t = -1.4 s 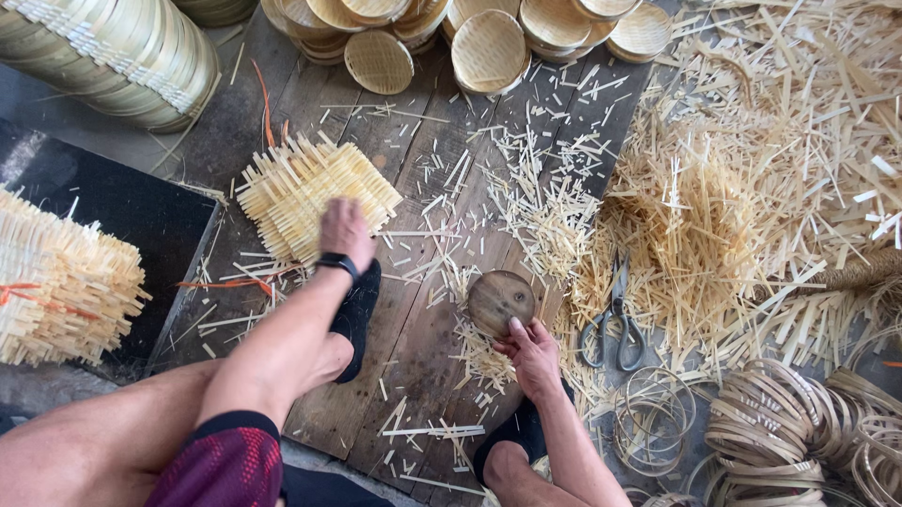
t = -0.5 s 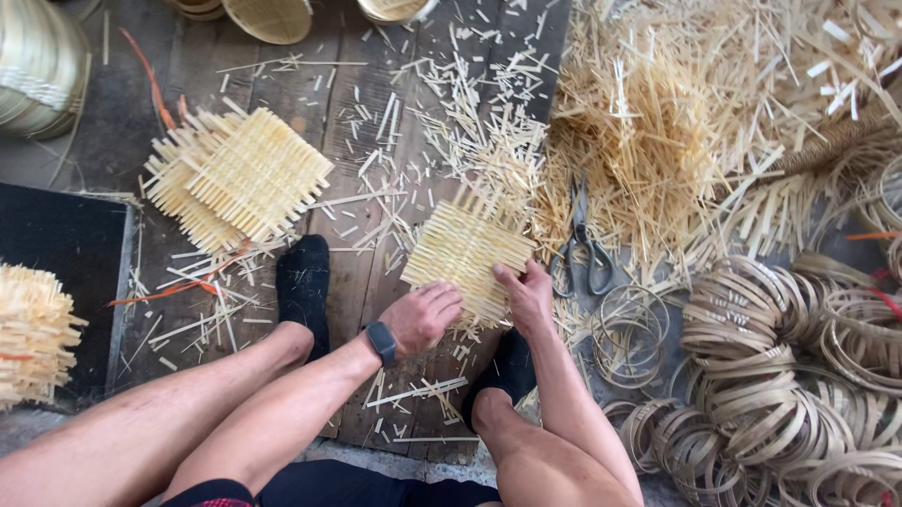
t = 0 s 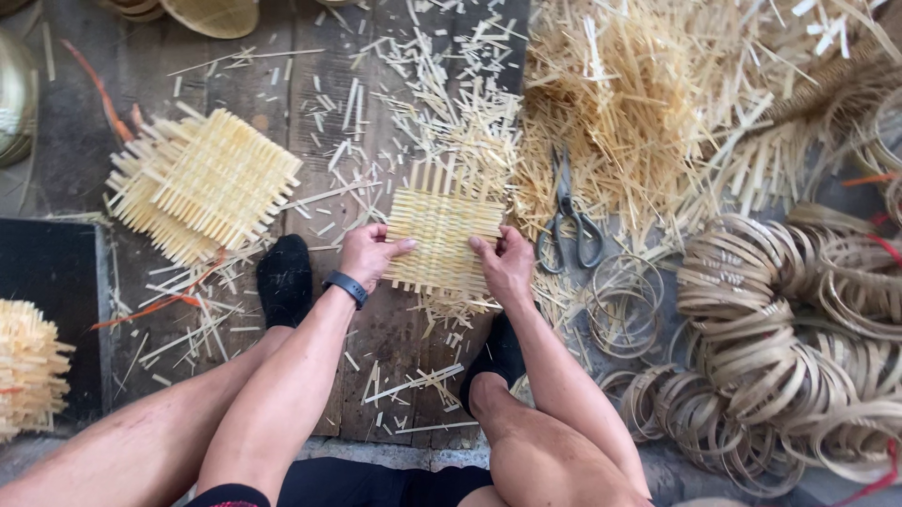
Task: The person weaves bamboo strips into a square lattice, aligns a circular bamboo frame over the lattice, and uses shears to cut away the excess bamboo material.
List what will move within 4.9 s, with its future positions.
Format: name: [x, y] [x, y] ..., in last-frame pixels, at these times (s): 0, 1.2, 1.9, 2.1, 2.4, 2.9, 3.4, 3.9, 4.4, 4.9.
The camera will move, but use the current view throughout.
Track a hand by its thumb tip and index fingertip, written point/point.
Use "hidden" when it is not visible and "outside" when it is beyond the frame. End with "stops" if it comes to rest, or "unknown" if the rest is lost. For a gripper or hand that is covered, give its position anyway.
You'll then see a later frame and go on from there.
woven bamboo lattice: [444, 239] [447, 267] stops
thin bamboo ring: hidden [576, 342] [483, 359] [481, 271] [463, 258] [460, 262] [451, 238] stops
left hand: [411, 245]/[403, 235] [570, 287]/[578, 266] [439, 217]/[444, 281] [433, 197]/[445, 245] [418, 195]/[425, 214] [437, 205]/[423, 223] [418, 196]/[417, 206] [415, 228]/[417, 225] [421, 229]/[418, 224] [422, 229]/[419, 226]
right hand: [471, 240]/[484, 232] [596, 297]/[602, 280] [472, 287]/[461, 273] [476, 258]/[496, 219] [535, 216]/[509, 231] [514, 218]/[522, 264] [490, 232]/[490, 232] [492, 241]/[496, 234] stops

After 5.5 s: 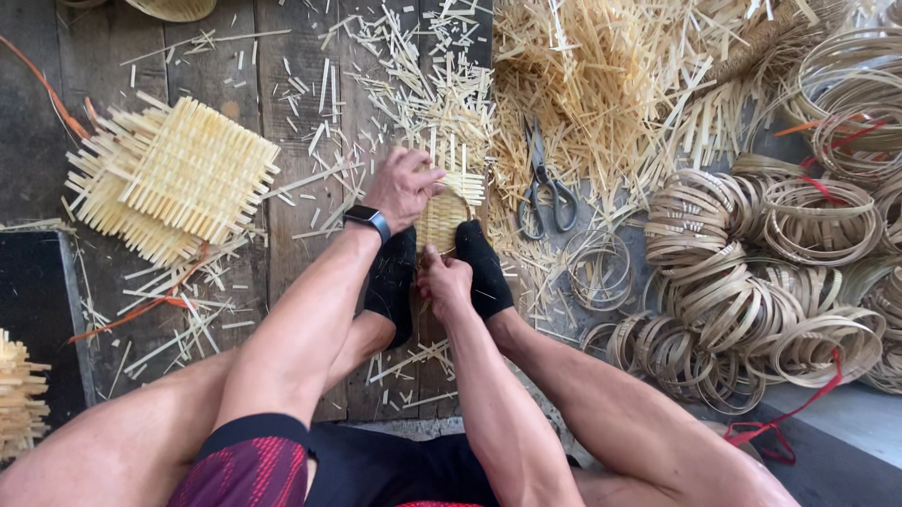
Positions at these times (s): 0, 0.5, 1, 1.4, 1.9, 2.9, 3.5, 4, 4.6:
round wooden mold with block handle: hidden hidden hidden [444, 182] [440, 216] [451, 205] stops
large metal shears: [541, 186] [541, 186] [541, 186] [541, 186] [525, 204] [509, 233] [503, 227] [512, 227] [498, 219]
woven bamboo lattice: [441, 208] [438, 193] [442, 206] [476, 184] [492, 189] [497, 173] stops
thin bamboo ring: [435, 218] [430, 217] [429, 224] [445, 180] [440, 216] [451, 205] stops
left hand: [436, 188]/[438, 177] [437, 179]/[429, 186] [419, 175]/[420, 189] [434, 205]/[435, 192] [444, 235]/[464, 207] [464, 219]/[453, 189] [455, 224]/[439, 190] [459, 231]/[455, 193] [458, 232]/[456, 197]
right hand: [427, 243]/[424, 263] [451, 216]/[456, 229] [471, 191]/[480, 207] [610, 209]/[623, 210] [529, 242]/[543, 229] [513, 256]/[543, 246] [531, 232]/[541, 235] [530, 232]/[541, 233] [520, 235]/[541, 219]

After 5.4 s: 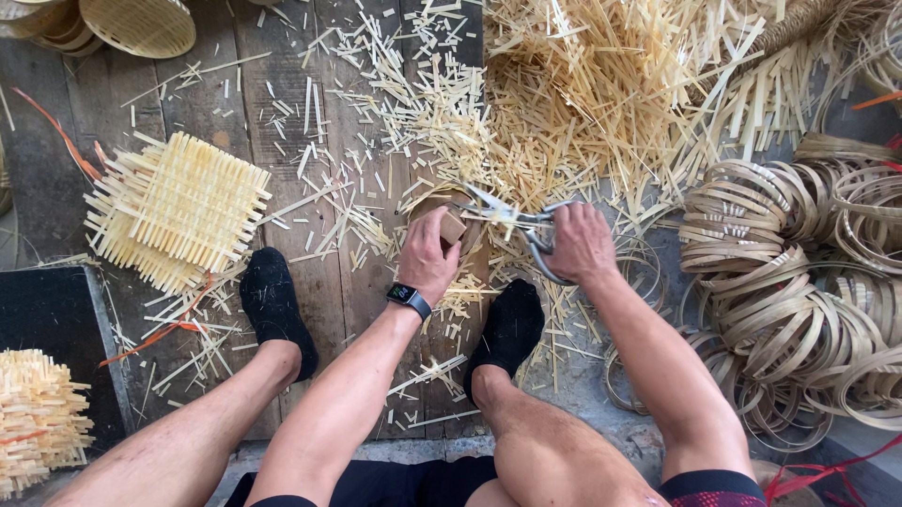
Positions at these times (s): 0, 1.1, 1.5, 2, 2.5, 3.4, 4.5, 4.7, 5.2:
round wooden mold with block handle: [444, 223] [447, 218] [453, 227] [464, 244] [463, 233] [473, 253] [437, 212] stops
large metal shears: [516, 220] [534, 219] [577, 189] stops
woven bamboo lattice: [444, 220] [447, 218] [451, 227] [454, 246] [453, 235] [436, 240] outside stops
thin bamboo ring: [444, 221] [447, 218] [451, 227] [455, 244] [454, 234] [436, 240] outside stops
woven bamboo lattice: [199, 201] [199, 201] [199, 201] [199, 201] [199, 201] [199, 201] [199, 201] [209, 184] [167, 131]
left hand: [458, 241]/[443, 205] [447, 239]/[464, 221] [434, 210]/[423, 198] [447, 217]/[445, 211] [434, 240]/[440, 235] [421, 210]/[426, 222] [302, 211]/[292, 187] [261, 231]/[235, 221] [168, 173]/[165, 180]
right hand: [541, 240]/[567, 217] [542, 232]/[563, 233] [515, 220]/[530, 201] [491, 226]/[495, 229] [492, 239]/[492, 245] [485, 245]/[480, 248] [477, 223]/[470, 216] [478, 230]/[471, 230] [491, 226]/[480, 228]

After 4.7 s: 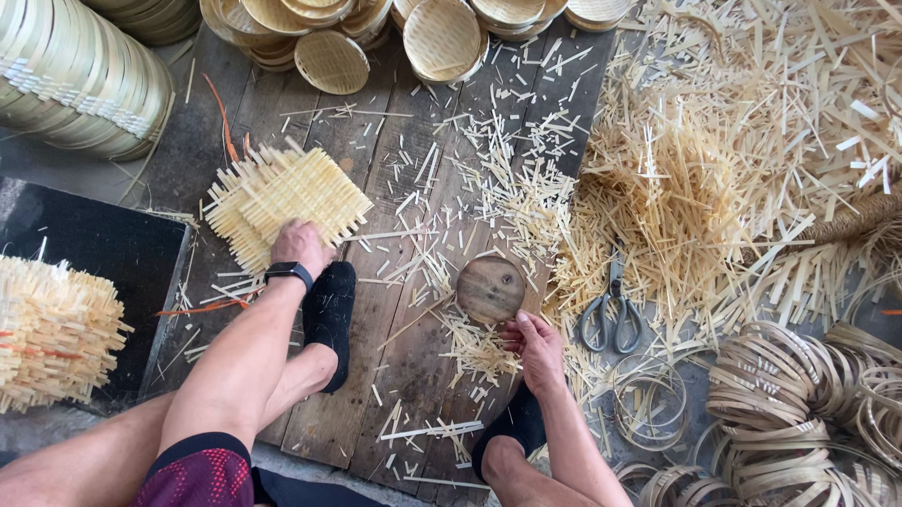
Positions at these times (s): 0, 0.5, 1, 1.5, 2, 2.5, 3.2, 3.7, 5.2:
woven bamboo lattice: hidden [313, 156] [489, 300] [481, 301] [499, 310] [488, 297] [483, 299] [506, 299] [506, 299]
woven bamboo lattice: [307, 200] [310, 152] [492, 295] [483, 297] [468, 271] [358, 227] stops
thin bamboo ring: hidden hidden hidden hidden hidden hidden hidden [660, 428] [502, 330]
left hand: [331, 252]/[313, 236] [297, 183]/[293, 187] [471, 362]/[471, 342] [441, 279]/[432, 279] [422, 264]/[419, 270] [437, 276]/[411, 252] [460, 298]/[455, 287] [539, 323]/[539, 305] [498, 275]/[482, 289]
right hand: [521, 315]/[513, 313] [534, 316]/[522, 314] [521, 309]/[523, 303] [518, 315]/[524, 314] [534, 305]/[529, 307] [519, 314]/[526, 308] [612, 354]/[621, 349] [654, 405]/[656, 396] [552, 289]/[564, 333]

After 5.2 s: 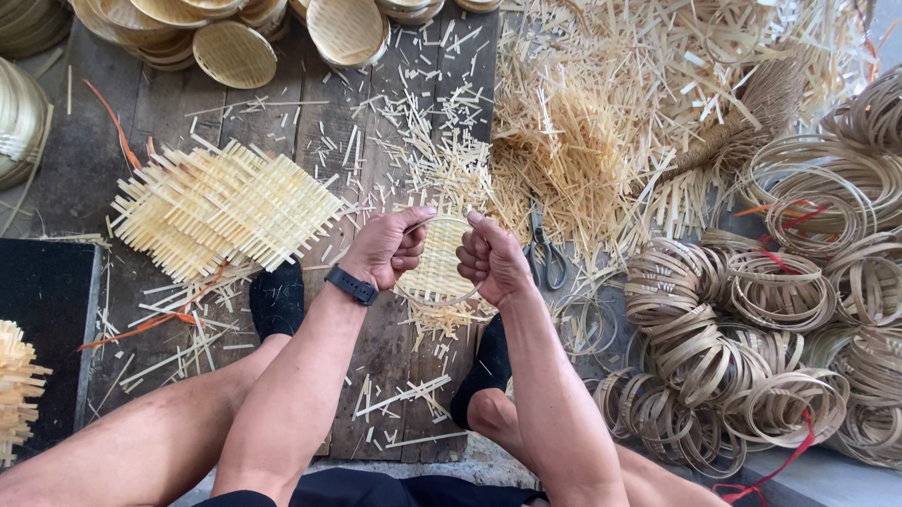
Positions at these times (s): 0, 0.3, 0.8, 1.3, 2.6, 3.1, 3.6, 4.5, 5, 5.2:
round wooden mold with block handle: hidden hidden hidden hidden hidden hidden hidden [462, 222] [436, 272] [437, 269]
large metal shears: [541, 246] [541, 246] [541, 246] [541, 246] [541, 246] [541, 246] [541, 246] [541, 246] [539, 256] [530, 265]
woven bamboo lattice: [443, 255] [443, 255] [443, 255] [443, 255] [443, 255] [457, 243] [450, 246] [472, 217] [443, 269] [444, 264]
thin bamboo ring: [441, 256] [433, 242] [432, 244] [425, 239] [438, 251] [447, 255] [444, 253] [464, 221] [436, 272] [437, 269]
left hand: [427, 210]/[417, 225] [410, 196]/[396, 217] [401, 231]/[400, 227] [394, 229]/[392, 228] [410, 242]/[403, 237] [459, 227]/[460, 218] [447, 216]/[454, 219] [455, 232]/[455, 225] [436, 299]/[453, 257] [429, 280]/[455, 253]
right hand: [474, 211]/[491, 246] [469, 205]/[477, 238] [464, 242]/[469, 239] [458, 239]/[463, 237] [472, 251]/[478, 249] [439, 270]/[433, 289] [450, 265]/[446, 288] [574, 223]/[593, 222] [530, 289]/[558, 271] [524, 298]/[544, 281]

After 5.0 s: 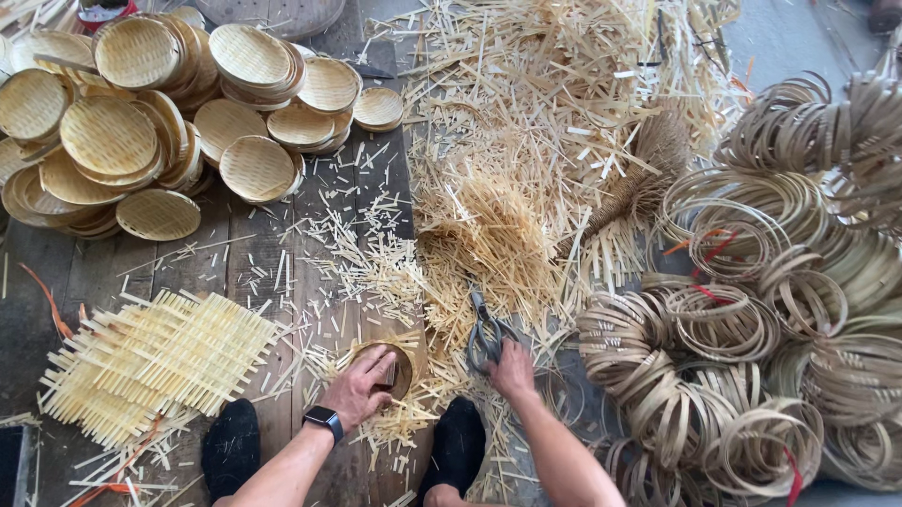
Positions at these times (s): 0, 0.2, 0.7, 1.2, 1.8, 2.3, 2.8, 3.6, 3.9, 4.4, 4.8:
round wooden mold with block handle: [382, 372] [382, 368] [377, 342] [381, 346] [379, 345] [386, 349] [386, 350] [387, 349] stops
large metal shears: [486, 331] [482, 340] [471, 371] [444, 349] [447, 346] [439, 345] stops
woven bamboo lattice: [382, 369] [382, 366] [374, 340] [381, 345] [379, 344] [386, 346] [385, 347] [387, 346] [389, 347] stops
thin bamboo ring: [382, 372] [382, 368] [377, 342] [381, 346] [379, 345] [386, 349] [386, 350] [387, 349] stops
left hand: [387, 400]/[396, 353] [377, 381]/[395, 349] [394, 355]/[367, 326] [397, 356]/[379, 329] [391, 354]/[373, 332] [392, 364]/[389, 337] [393, 364]/[395, 337] [388, 367]/[396, 336] [394, 361]/[404, 341] [389, 369]/[399, 336] [398, 366]/[402, 338]
right hand: [485, 366]/[508, 342] [484, 375]/[501, 353] [465, 390]/[490, 382] [460, 359]/[474, 351] [449, 363]/[476, 342] [454, 361]/[473, 338] [462, 355]/[472, 338] [460, 354]/[471, 338] [458, 358]/[476, 340] [461, 357]/[471, 338] [453, 353]/[470, 338]

